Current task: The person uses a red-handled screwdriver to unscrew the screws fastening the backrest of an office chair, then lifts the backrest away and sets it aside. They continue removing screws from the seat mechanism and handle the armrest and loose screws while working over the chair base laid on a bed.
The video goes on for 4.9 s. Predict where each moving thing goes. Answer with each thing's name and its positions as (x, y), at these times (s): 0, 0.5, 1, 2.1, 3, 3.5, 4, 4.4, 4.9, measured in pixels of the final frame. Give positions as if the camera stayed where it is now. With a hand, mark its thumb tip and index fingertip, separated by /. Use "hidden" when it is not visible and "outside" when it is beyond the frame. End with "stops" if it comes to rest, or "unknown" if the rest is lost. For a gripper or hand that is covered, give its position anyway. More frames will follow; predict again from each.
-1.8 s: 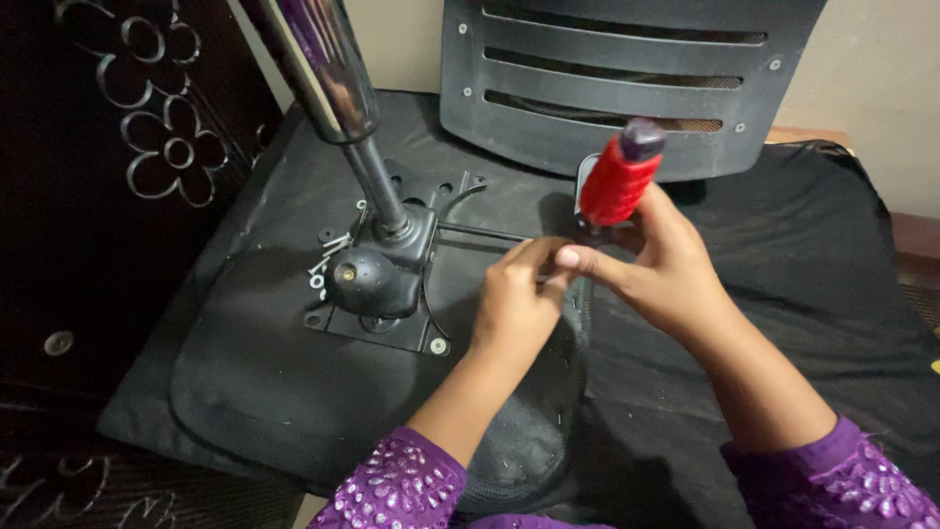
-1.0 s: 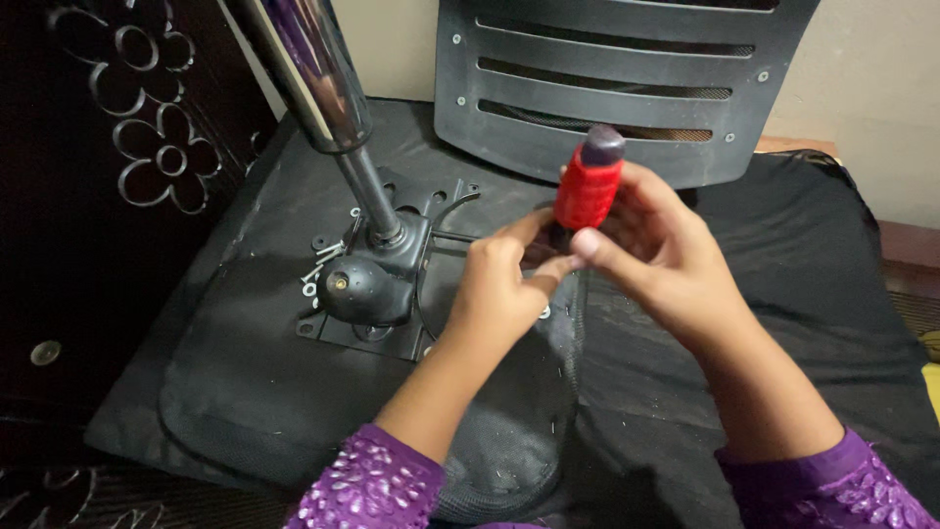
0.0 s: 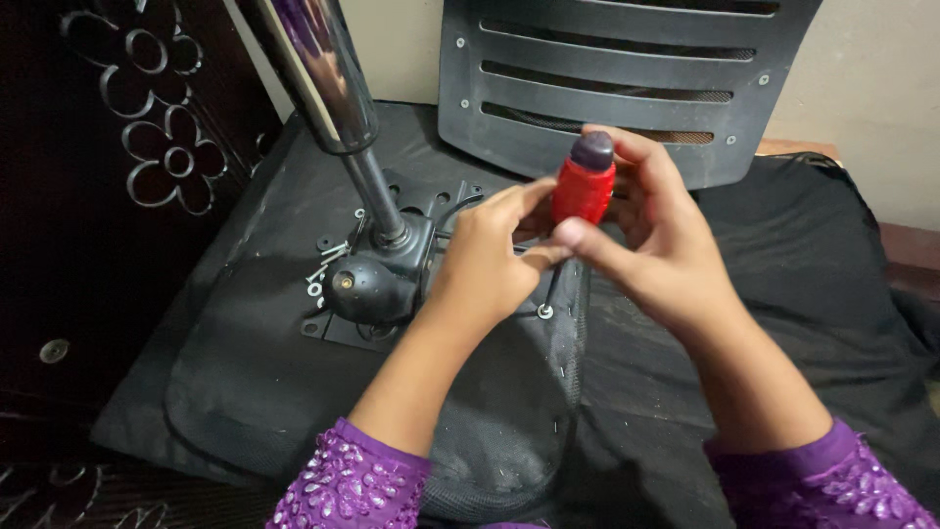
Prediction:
red-handled screwdriver: (582, 198) (593, 208) (613, 210) (612, 207) (604, 215) (602, 212) (596, 209) (615, 217) (607, 222)
left hand: (569, 247)/(564, 180) (584, 256)/(579, 189) (590, 258)/(583, 207) (587, 256)/(581, 201) (586, 265)/(576, 178) (584, 265)/(574, 172) (583, 260)/(572, 170) (591, 273)/(579, 180) (588, 275)/(580, 179)
right hand: (563, 230)/(595, 138) (566, 231)/(615, 134) (567, 238)/(605, 151) (589, 244)/(604, 154) (564, 246)/(597, 164) (565, 246)/(599, 162) (564, 244)/(604, 157) (559, 240)/(608, 176) (558, 252)/(596, 177)

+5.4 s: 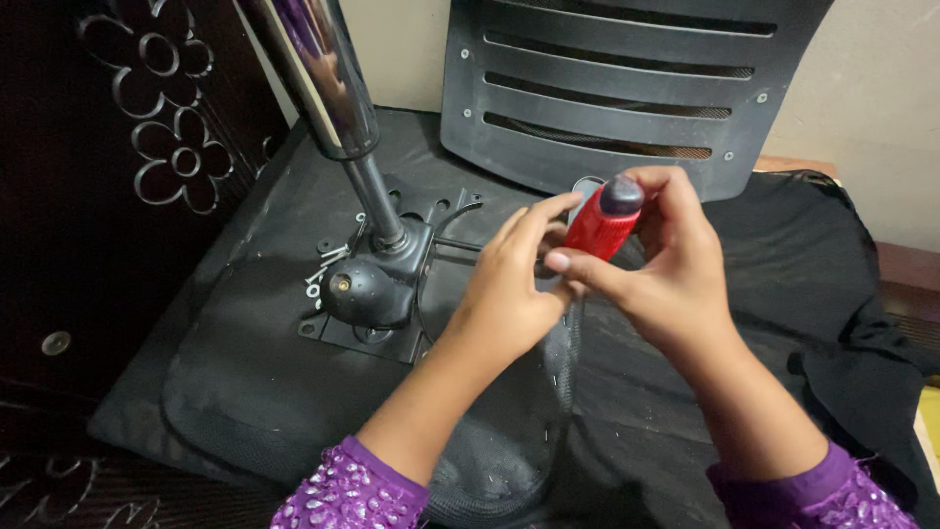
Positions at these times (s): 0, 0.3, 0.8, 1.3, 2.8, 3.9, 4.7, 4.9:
red-handled screwdriver: (599, 229) (596, 221) (595, 222) (603, 229) (612, 229) (596, 234) (598, 249) (603, 246)
left hand: (581, 284)/(575, 194) (578, 275)/(574, 205) (574, 272)/(569, 201) (578, 278)/(568, 189) (588, 278)/(575, 189) (589, 284)/(581, 206) (580, 300)/(565, 192) (575, 298)/(564, 175)
right hand: (556, 260)/(603, 182) (576, 257)/(602, 168) (584, 252)/(604, 161) (586, 259)/(600, 163) (565, 252)/(599, 179) (554, 251)/(606, 186) (587, 278)/(566, 203) (565, 264)/(554, 229)

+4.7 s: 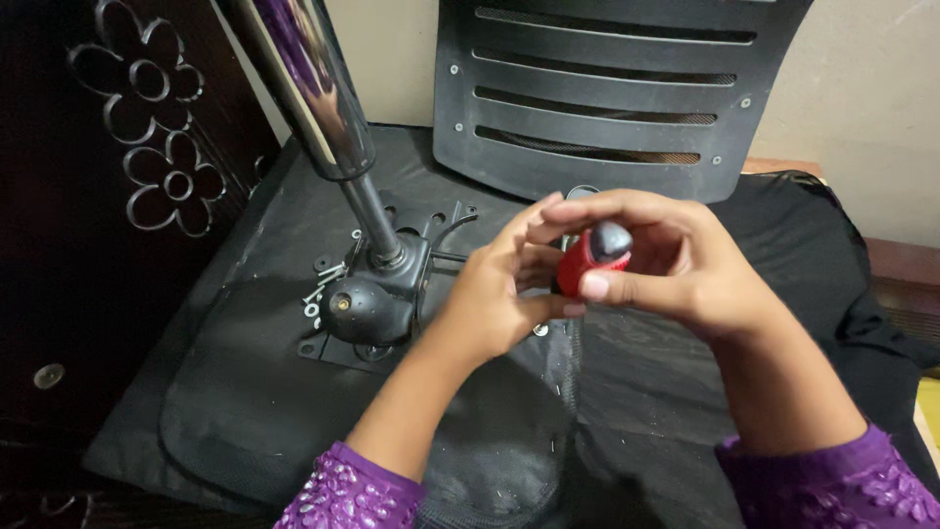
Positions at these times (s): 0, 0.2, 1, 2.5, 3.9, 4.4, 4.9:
red-handled screwdriver: (592, 259) (596, 255) (602, 236) (571, 231) (612, 229) (571, 248) (594, 232)
left hand: (576, 309)/(557, 203) (571, 307)/(555, 186) (636, 295)/(625, 246) (605, 309)/(586, 271) (627, 301)/(614, 265) (590, 277)/(575, 254) (604, 261)/(588, 231)
right hand: (582, 288)/(558, 215) (560, 275)/(548, 241) (553, 267)/(542, 253) (510, 218)/(528, 259) (557, 206)/(573, 251) (526, 189)/(530, 242) (558, 173)/(565, 206)

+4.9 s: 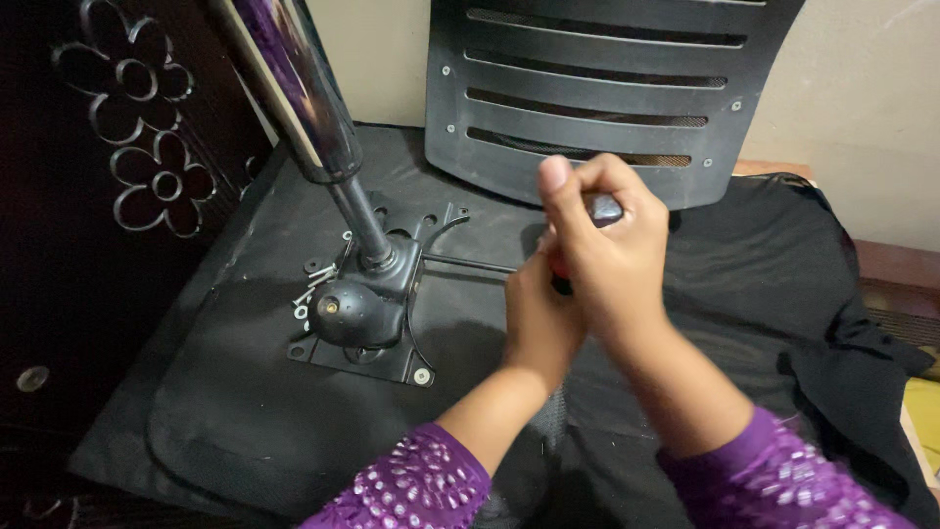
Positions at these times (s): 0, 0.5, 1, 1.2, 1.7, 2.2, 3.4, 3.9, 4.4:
red-handled screwdriver: (585, 235) (578, 246) (554, 251) (545, 240) (621, 217) (569, 244) (573, 229) (573, 232) (561, 247)
left hand: (595, 264)/(579, 233) (602, 303)/(597, 262) (583, 305)/(576, 257) (576, 287)/(566, 241) (611, 318)/(588, 240) (594, 307)/(581, 253) (544, 328)/(563, 294) (540, 327)/(562, 306) (566, 317)/(575, 276)
right hand: (547, 177)/(555, 209) (524, 226)/(540, 261) (495, 217)/(516, 273) (487, 196)/(503, 256) (603, 138)/(594, 195) (525, 249)/(531, 258) (520, 185)/(536, 251) (531, 177)/(531, 246) (521, 215)/(535, 242)

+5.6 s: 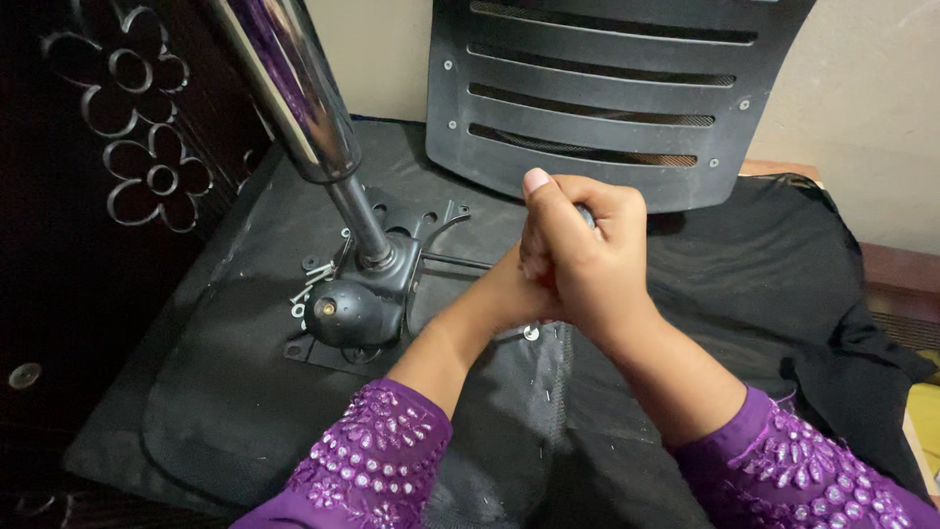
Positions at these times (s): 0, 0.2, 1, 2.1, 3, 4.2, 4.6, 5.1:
red-handled screwdriver: (577, 228) (580, 227) (575, 239) (592, 215) (653, 197) (619, 198) (607, 181) (587, 172)
silver screw with washer: (530, 332) (530, 330) hidden (538, 322) (510, 194) stops
silver screw: hidden hidden hidden hidden hidden (340, 122) (342, 89) outside
left hand: (596, 302)/(596, 223) (588, 305)/(598, 249) (611, 260)/(563, 191) (605, 234)/(598, 185) (556, 206)/(547, 179) (339, 129)/(331, 120) (335, 90)/(327, 90) outside
right hand: (535, 177)/(543, 246) (545, 174)/(541, 243) (543, 197)/(540, 221) (546, 105)/(547, 158) (586, 135)/(587, 145) (606, 145)/(625, 140) (594, 125)/(612, 120) (568, 125)/(585, 113)

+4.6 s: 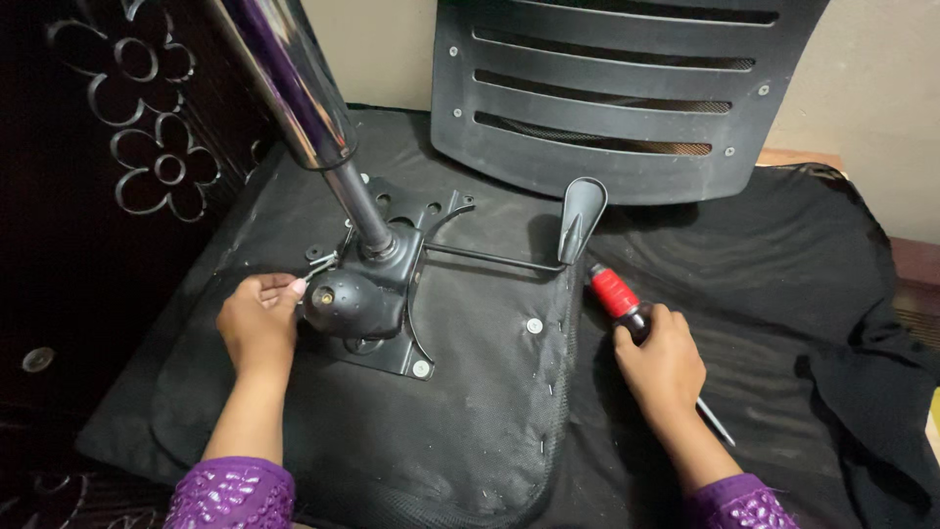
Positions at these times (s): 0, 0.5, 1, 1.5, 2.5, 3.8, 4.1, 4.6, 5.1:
red-handled screwdriver: (634, 319) (610, 284) (609, 318) stops
silver screw: (305, 281) (379, 163) (487, 230) (491, 229) (501, 228) hidden hidden hidden hidden
black chair adjustment lever: (580, 219) (580, 219) (580, 219) (567, 227) stops
left hand: (294, 287)/(285, 284) (372, 174)/(366, 170) (483, 223)/(486, 214) (508, 227)/(511, 218) (498, 222)/(499, 215) (537, 222)/(543, 214) (538, 225)/(547, 216) (526, 233)/(529, 223) (520, 226)/(534, 224)
right hand: (624, 330)/(648, 320) (589, 277)/(611, 261) (570, 225)/(571, 218) (541, 212)/(541, 203) (553, 204)/(551, 198) (587, 191)/(570, 177) (590, 187)/(573, 174) (581, 191)/(566, 184) (577, 196)/(564, 190)

